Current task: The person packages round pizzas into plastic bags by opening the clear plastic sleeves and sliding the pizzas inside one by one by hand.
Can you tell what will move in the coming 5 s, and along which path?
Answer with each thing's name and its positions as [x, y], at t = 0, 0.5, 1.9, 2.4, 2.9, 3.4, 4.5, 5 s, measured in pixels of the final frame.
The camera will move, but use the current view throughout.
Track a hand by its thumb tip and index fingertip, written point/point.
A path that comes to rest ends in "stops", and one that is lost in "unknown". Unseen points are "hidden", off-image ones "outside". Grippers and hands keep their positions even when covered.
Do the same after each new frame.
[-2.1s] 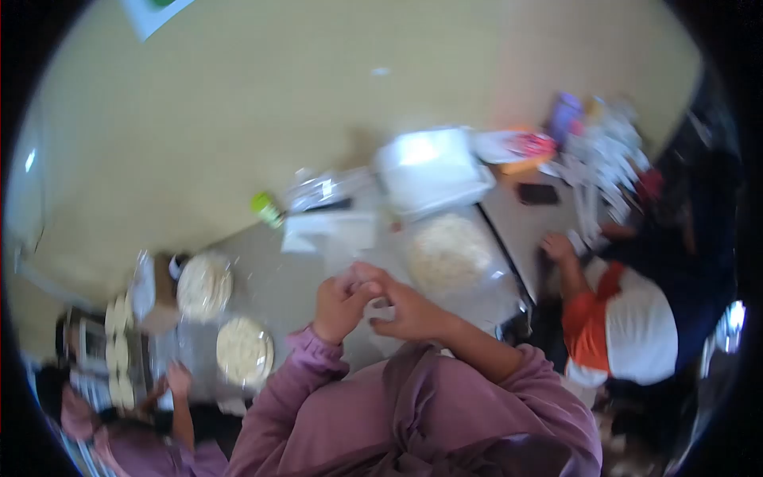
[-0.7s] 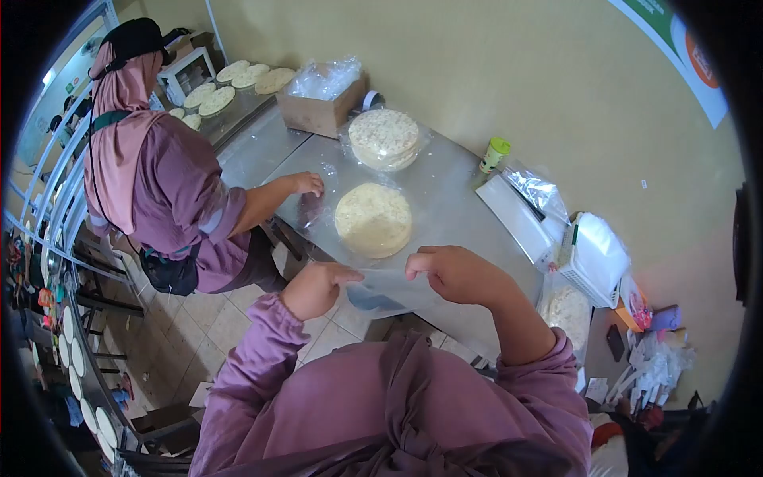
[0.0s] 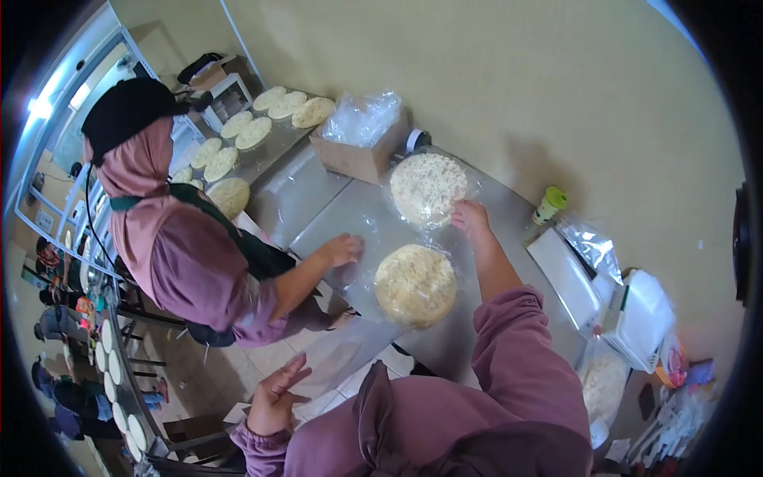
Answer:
clear plastic bag: [340, 355] [368, 329] [520, 355] [517, 361] [510, 357] [500, 351] [602, 385] [602, 385]
round cheese pizza: [428, 186] [425, 185] hidden [519, 398] [516, 366] [499, 348] [603, 383] [603, 383]
left hand: [291, 400]/[304, 360] [314, 372]/[333, 330] [508, 357]/[542, 352] [496, 373]/[515, 369] [491, 390]/[485, 386] [481, 397]/[476, 393] [564, 403]/[564, 404] [577, 390]/[580, 382]
right hand: [453, 202]/[456, 201] [439, 177]/[443, 175] unknown

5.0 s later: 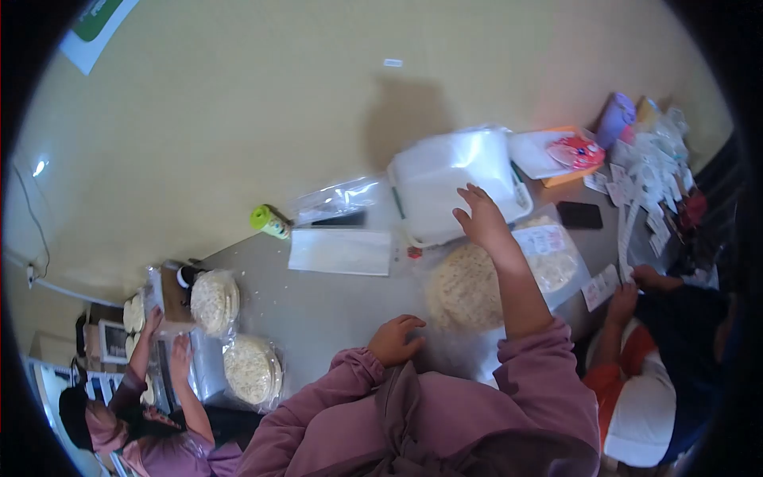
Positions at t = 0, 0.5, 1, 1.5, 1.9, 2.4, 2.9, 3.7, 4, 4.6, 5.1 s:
clear plastic bag: [453, 176] [447, 186] [303, 386] [245, 463] [255, 466] [264, 469] [230, 458] [222, 433] [209, 420] [200, 417] [219, 381]
round cheese pizza: [212, 302] [212, 302] [212, 302] [212, 302] [212, 302] [212, 302] [212, 302] [212, 302] [212, 304] [208, 305] [328, 357]
left hand: [422, 339]/[422, 326] [385, 352]/[387, 339] [294, 397]/[293, 369] [232, 472]/[235, 471] [269, 476]/[261, 473] outside [236, 475]/[222, 462] [232, 464]/[220, 441] [222, 462]/[206, 437] [212, 461]/[194, 437] [219, 422]/[200, 395]
right hand: [458, 214]/[465, 193] [449, 206]/[455, 207] [307, 421]/[313, 417] [249, 408]/[248, 398] [252, 475]/[247, 475] [254, 462]/[254, 463] [236, 439]/[227, 444] [217, 318]/[220, 311] [213, 303]/[223, 298] [212, 296]/[214, 288] [341, 335]/[317, 329]

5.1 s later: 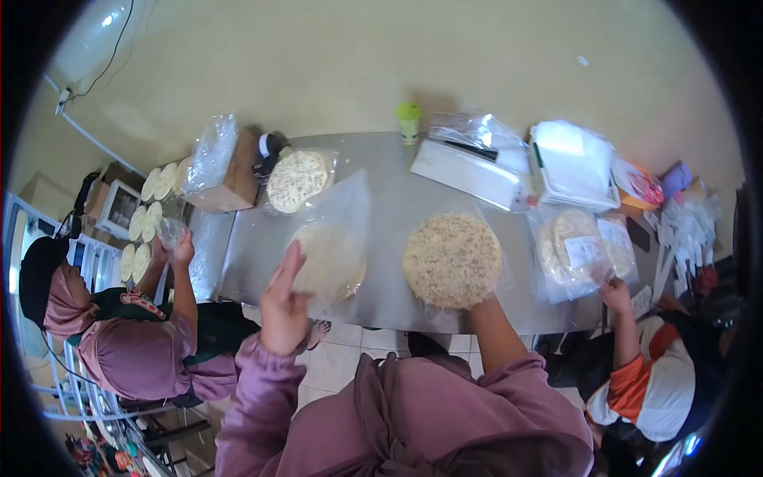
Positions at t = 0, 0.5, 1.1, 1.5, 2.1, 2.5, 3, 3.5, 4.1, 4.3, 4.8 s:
clear plastic bag: [331, 238] [476, 266] [468, 258] [465, 248] [448, 270] [548, 265] [573, 252] stops
round cheese pizza: [452, 260] [483, 339] [496, 281] [481, 253] [444, 270] [550, 261] [573, 245] stops
clear plastic bag: hidden hidden hidden hidden hidden hidden [591, 159] [584, 156] [533, 250] [533, 259] [492, 305]
left hand: [299, 299]/[299, 247] [434, 259]/[462, 233] [443, 270]/[443, 262] [467, 291]/[460, 290] [468, 331]/[462, 327] [497, 339]/[490, 332] [549, 274]/[547, 272] [531, 258]/[529, 257] [508, 240]/[507, 233] [507, 245]/[519, 238] [423, 294]/[420, 298]
right hand: [485, 236]/[458, 224] [527, 314]/[504, 304] [536, 273]/[509, 253] [521, 245]/[502, 226] [469, 278]/[460, 269] [567, 284]/[562, 269] [613, 285]/[613, 290] [564, 181]/[563, 180] [551, 242]/[549, 235] [568, 279]/[566, 265] [544, 302]/[567, 273]

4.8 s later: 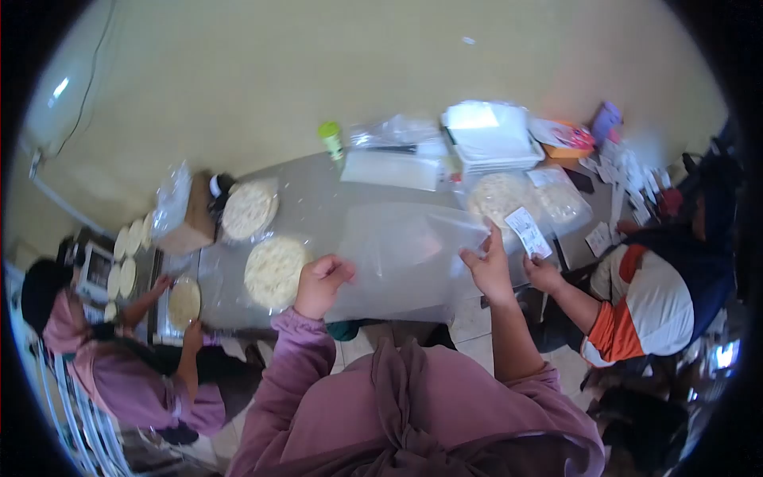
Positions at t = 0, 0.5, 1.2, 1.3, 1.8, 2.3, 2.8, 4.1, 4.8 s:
clear plastic bag: [408, 260] [318, 337] [298, 283] [297, 284] [286, 305] [280, 303] [283, 300] [390, 259] [395, 278]
round cheese pizza: [249, 209] [249, 209] [249, 209] [249, 209] [249, 209] [244, 210] [330, 170] hidden [406, 274]
left hand: [350, 266]/[349, 271] [340, 308]/[319, 313] [292, 321]/[295, 293] [294, 335]/[295, 309] [273, 363]/[264, 330] [272, 365]/[264, 335] [266, 360]/[269, 321] [371, 287]/[394, 268] [399, 315]/[392, 317]
right hand: [465, 251]/[480, 221] [337, 289]/[334, 276] [317, 250]/[297, 246] [308, 251]/[288, 248] [267, 212]/[269, 211] [245, 204]/[253, 200] [352, 146]/[325, 146] unknown

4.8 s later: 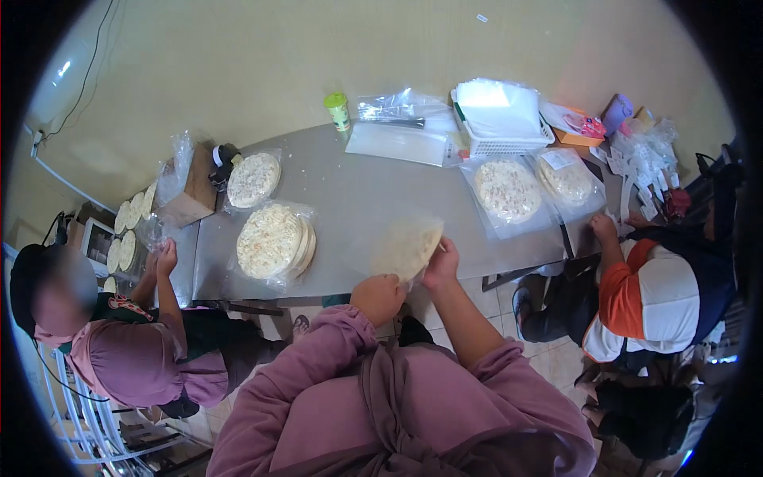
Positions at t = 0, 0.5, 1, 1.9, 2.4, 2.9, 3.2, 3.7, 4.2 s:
clear plastic bag: [397, 248] [386, 263] [503, 195] [508, 184] stops
round cheese pizza: [409, 247] [390, 263] [503, 191] [508, 181] stops
clear plastic bag: hidden hidden hidden [506, 101] [499, 110] [452, 173] [414, 211] [289, 268] [305, 290]
left hand: [399, 288]/[391, 291] [413, 312]/[407, 311] [474, 274]/[464, 272] [484, 213]/[480, 214] [466, 214]/[462, 216] [419, 166]/[399, 135] [361, 206]/[363, 209] [252, 282]/[257, 282] [270, 315]/[236, 308]
right hand: [448, 236]/[425, 223] [413, 258]/[402, 252] [517, 203]/[511, 192] [516, 120]/[517, 115] [499, 129]/[501, 130] [483, 175]/[480, 183] [470, 147]/[438, 171] [340, 301]/[325, 303] [307, 270]/[316, 264]

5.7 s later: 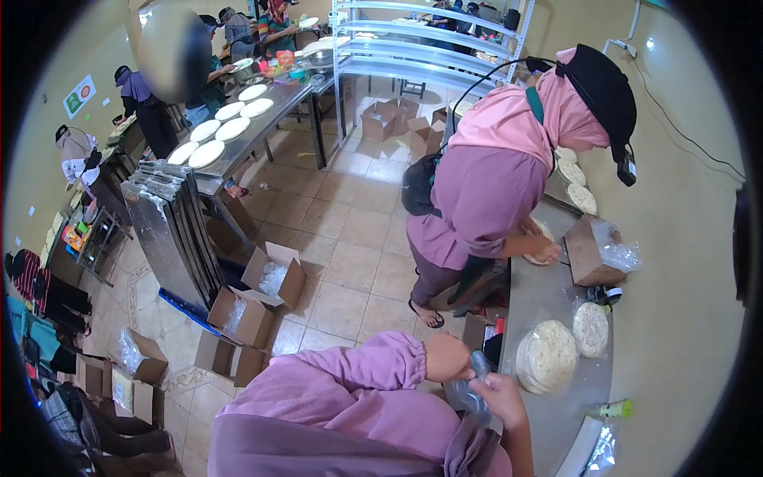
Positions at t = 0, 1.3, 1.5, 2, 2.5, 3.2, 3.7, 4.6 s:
clear plastic bag: [475, 384] [511, 359] [506, 355] [540, 361] [553, 390] [541, 461] [537, 467] [515, 464]
round cheese pizza: [590, 329] [590, 329] [590, 329] [597, 328] hidden hidden outside [509, 469]
left hand: [462, 377]/[453, 370] [475, 341]/[496, 336] [467, 333]/[488, 327] [507, 326]/[524, 317] [538, 333]/[564, 333] [547, 451]/[564, 464] [527, 454]/[536, 469] [485, 462]/[483, 457]
right hand: [470, 388]/[482, 396] [586, 351]/[584, 352] [592, 341]/[587, 347] [605, 335]/[601, 332] unknown

